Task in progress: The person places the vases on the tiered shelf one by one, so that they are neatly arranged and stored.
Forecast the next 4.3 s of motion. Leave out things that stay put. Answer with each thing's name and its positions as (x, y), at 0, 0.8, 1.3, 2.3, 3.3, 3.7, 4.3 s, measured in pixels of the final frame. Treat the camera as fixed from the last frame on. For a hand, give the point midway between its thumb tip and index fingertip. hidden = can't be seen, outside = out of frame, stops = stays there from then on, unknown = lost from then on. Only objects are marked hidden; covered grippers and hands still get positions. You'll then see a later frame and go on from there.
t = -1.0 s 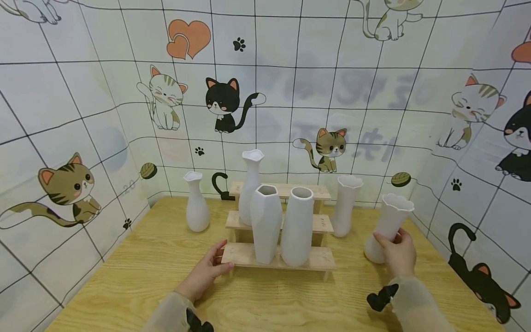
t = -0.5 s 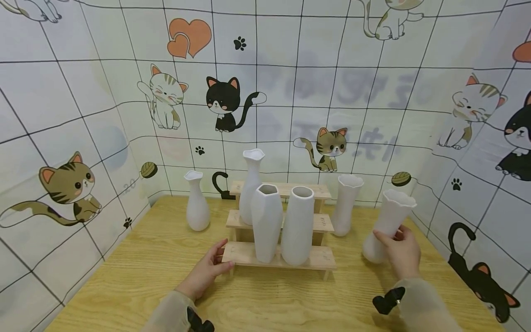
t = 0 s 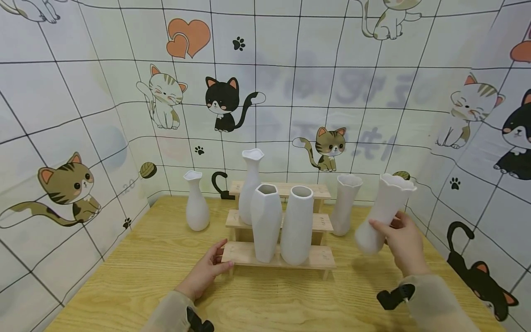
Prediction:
white vase with wide scalloped rim: (383, 214) (347, 193) (332, 189) (322, 187) (317, 186) stops
right hand: (385, 213) (350, 192) (333, 190) (324, 190) (319, 190) stops

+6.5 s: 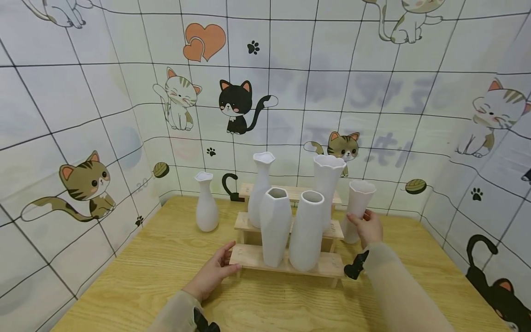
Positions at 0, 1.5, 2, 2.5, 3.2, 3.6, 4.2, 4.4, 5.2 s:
white flared vase with wavy rim: (356, 210) (371, 198) (380, 176) (367, 160) (348, 155) (343, 152) (336, 147) stops
right hand: (360, 211) (374, 197) (381, 176) (367, 158) (348, 155) (346, 156) (338, 159) stops

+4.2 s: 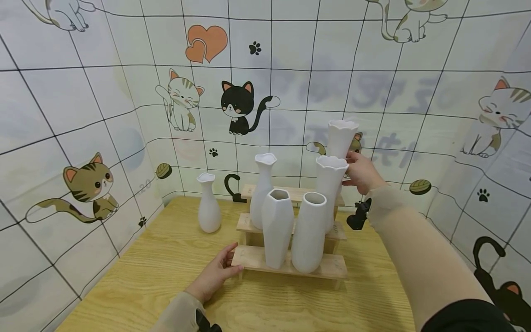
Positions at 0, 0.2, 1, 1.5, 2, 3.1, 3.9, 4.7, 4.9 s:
left hand: (243, 253) (243, 253) (243, 253) (243, 253) (243, 253) (243, 253) (243, 254) (214, 227) (209, 217)
right hand: (340, 159) (339, 160) (336, 160) (334, 161) (335, 161) (369, 213) (343, 262) stops

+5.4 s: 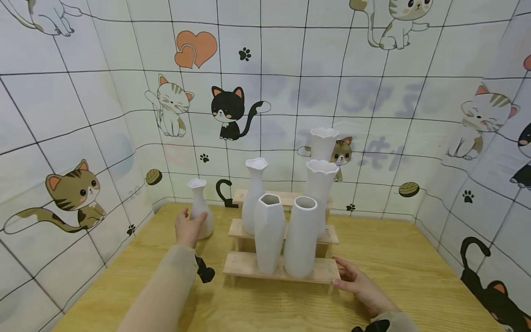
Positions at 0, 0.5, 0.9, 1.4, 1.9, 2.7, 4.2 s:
white narrow-necked bulb vase: (200, 210) (200, 210) (200, 210) (199, 209) (203, 195) (214, 168) (246, 157)
left hand: (198, 211) (202, 214) (203, 217) (203, 215) (208, 202) (218, 176) (249, 170)

